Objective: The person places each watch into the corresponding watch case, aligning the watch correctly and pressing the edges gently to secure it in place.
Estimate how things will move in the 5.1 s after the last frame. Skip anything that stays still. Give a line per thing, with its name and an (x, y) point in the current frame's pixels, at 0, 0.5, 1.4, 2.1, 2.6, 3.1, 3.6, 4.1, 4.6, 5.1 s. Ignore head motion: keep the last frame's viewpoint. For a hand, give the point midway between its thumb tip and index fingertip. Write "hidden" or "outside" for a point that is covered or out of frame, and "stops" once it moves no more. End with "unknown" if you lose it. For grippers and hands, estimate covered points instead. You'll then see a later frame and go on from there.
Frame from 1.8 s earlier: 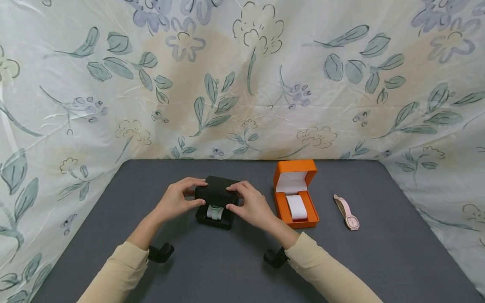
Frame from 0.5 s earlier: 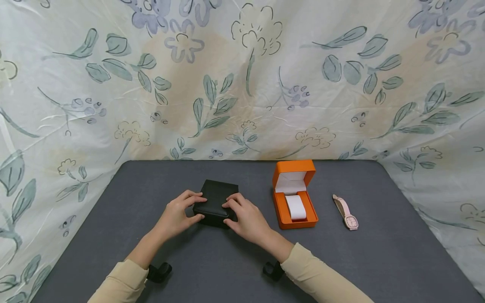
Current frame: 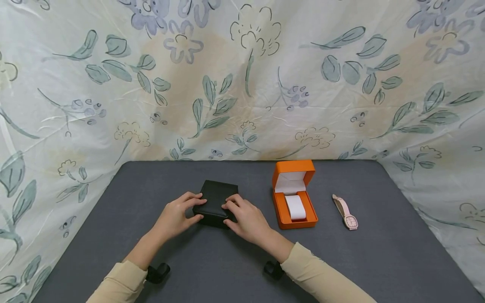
left hand: (206, 210) (206, 211) (216, 203) (246, 201) (268, 205) (284, 205) (292, 202) (298, 204) stops
right hand: (223, 216) (225, 215) (247, 213) (285, 200) (314, 193) (334, 190) (346, 195) (350, 203) (352, 213) (351, 218)

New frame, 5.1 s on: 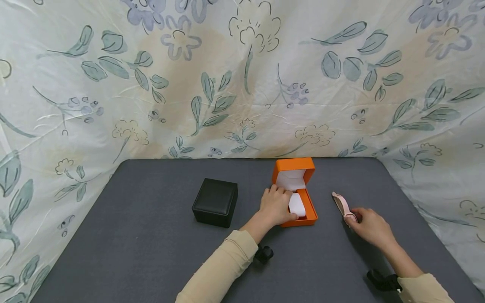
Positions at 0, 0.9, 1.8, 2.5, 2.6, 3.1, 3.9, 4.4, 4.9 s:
white watch cushion: (296, 205) (297, 204) (298, 201) (299, 200) (298, 201) (297, 203) (292, 207) (283, 209) (275, 212)
pink wristwatch: (347, 214) (346, 213) (345, 214) (345, 215) (344, 215) (344, 213) (334, 210) (321, 211) (304, 211)
left hand: (297, 205) (297, 204) (298, 201) (300, 201) (300, 201) (300, 203) (293, 207) (285, 209) (277, 212)
right hand: (351, 216) (350, 219) (351, 219) (350, 218) (350, 218) (349, 215) (337, 212) (324, 213) (307, 213)

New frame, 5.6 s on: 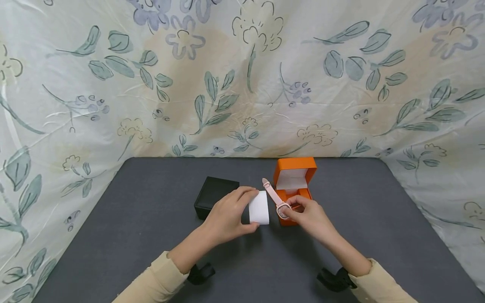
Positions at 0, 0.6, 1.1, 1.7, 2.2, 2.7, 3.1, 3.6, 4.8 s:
pink wristwatch: (281, 206) (271, 206) (268, 205) (264, 207) (263, 207) (263, 206) (263, 206) (263, 205) (259, 204)
right hand: (285, 209) (274, 208) (271, 207) (268, 209) (268, 209) (268, 207) (268, 207) (267, 207) (265, 210)

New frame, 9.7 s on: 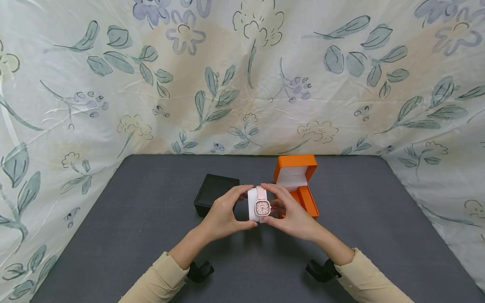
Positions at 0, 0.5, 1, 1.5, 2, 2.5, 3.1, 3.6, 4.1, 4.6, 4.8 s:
white watch cushion: (258, 205) (260, 206) (260, 205) (261, 206) (260, 206) (260, 207) (261, 205) (267, 210) (275, 209) (283, 206) (286, 205)
pink wristwatch: (262, 207) (261, 208) (261, 207) (262, 206) (261, 206) (260, 207) (261, 205) (268, 210) (276, 208) (284, 204) (287, 203)
left hand: (256, 206) (259, 208) (259, 208) (259, 207) (258, 208) (257, 208) (259, 207) (265, 212) (273, 211) (282, 207) (284, 205)
right hand: (263, 203) (263, 204) (261, 203) (262, 203) (262, 202) (268, 197) (268, 205) (272, 210) (281, 210) (290, 207) (292, 206)

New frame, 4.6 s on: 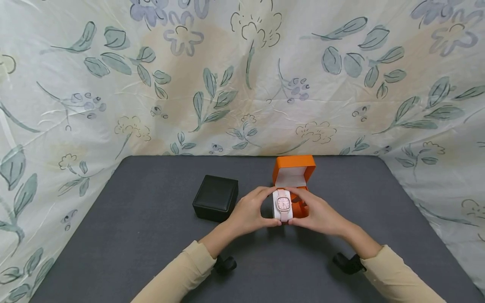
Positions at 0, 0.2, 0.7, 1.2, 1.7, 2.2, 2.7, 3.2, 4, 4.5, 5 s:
white watch cushion: (283, 205) (285, 205) (292, 200) (297, 200) (297, 200) stops
pink wristwatch: (283, 204) (286, 203) (293, 199) (299, 197) (298, 198) stops
left hand: (281, 207) (283, 205) (290, 200) stops
right hand: (289, 207) (292, 206) (298, 200) (303, 198) (302, 199) (302, 200) (302, 201) (301, 202) (301, 202) (301, 202) (307, 197)

